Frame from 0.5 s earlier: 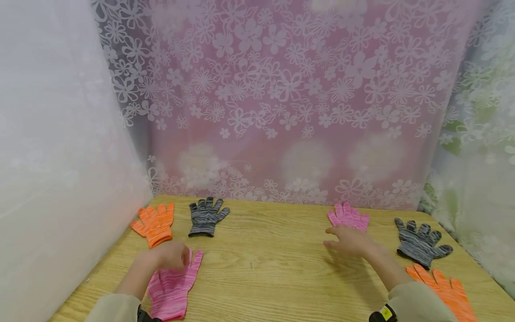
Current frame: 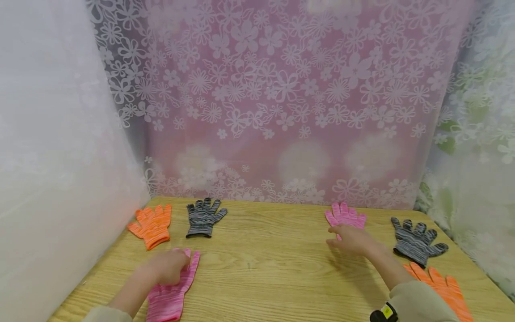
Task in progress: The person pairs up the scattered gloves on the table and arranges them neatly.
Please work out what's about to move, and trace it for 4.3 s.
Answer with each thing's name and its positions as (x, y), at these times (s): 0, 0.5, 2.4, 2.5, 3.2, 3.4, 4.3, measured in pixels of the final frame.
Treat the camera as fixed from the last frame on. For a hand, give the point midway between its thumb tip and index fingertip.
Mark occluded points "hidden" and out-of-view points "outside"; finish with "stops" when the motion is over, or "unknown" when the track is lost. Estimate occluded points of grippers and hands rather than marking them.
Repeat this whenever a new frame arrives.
pink knit glove: (170, 292) (179, 288) (234, 262) (234, 262) (240, 265) (239, 265) (241, 257)
pink knit glove: (345, 219) (345, 219) hidden hidden (341, 231) (342, 233) (317, 229)
left hand: (183, 273) (191, 264) (244, 237) (244, 239) (249, 249) (250, 251) (234, 249)

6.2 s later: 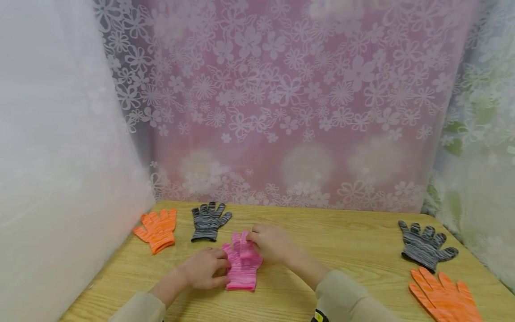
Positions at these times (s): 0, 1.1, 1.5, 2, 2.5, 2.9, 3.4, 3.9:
left hand: (235, 274) (231, 271) (231, 258) (233, 263) (234, 264) (235, 263) (233, 259) (233, 263)

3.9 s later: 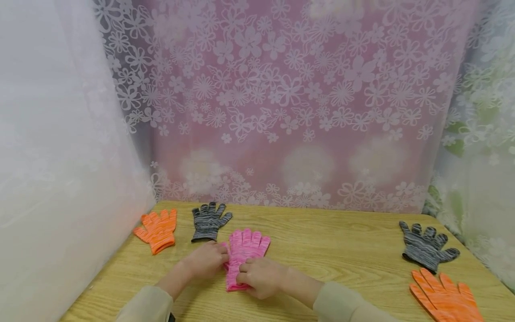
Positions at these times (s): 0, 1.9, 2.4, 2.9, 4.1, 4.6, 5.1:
left hand: (233, 264) (249, 277) (250, 278) (249, 277) (253, 280) stops

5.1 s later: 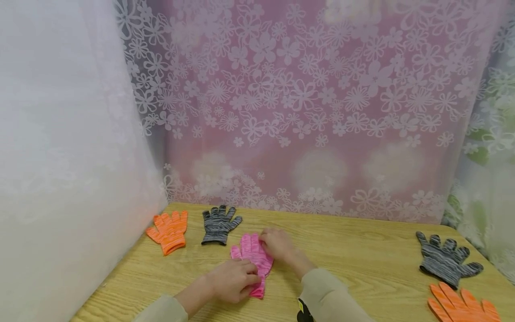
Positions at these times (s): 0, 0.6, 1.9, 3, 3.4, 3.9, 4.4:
left hand: (262, 285) (262, 285) (248, 248) (248, 235) (250, 238) (249, 239) (248, 254)
right hand: (265, 239) (272, 241) (261, 279) (259, 288) stops

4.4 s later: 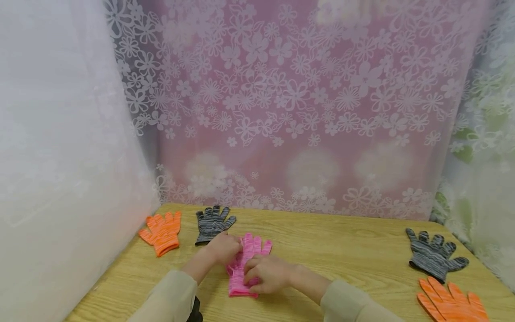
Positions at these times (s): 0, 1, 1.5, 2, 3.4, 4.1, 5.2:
left hand: (242, 254) (245, 264) (255, 291) (253, 292) (253, 294) (254, 293) (237, 250)
right hand: (253, 288) (263, 263) unknown

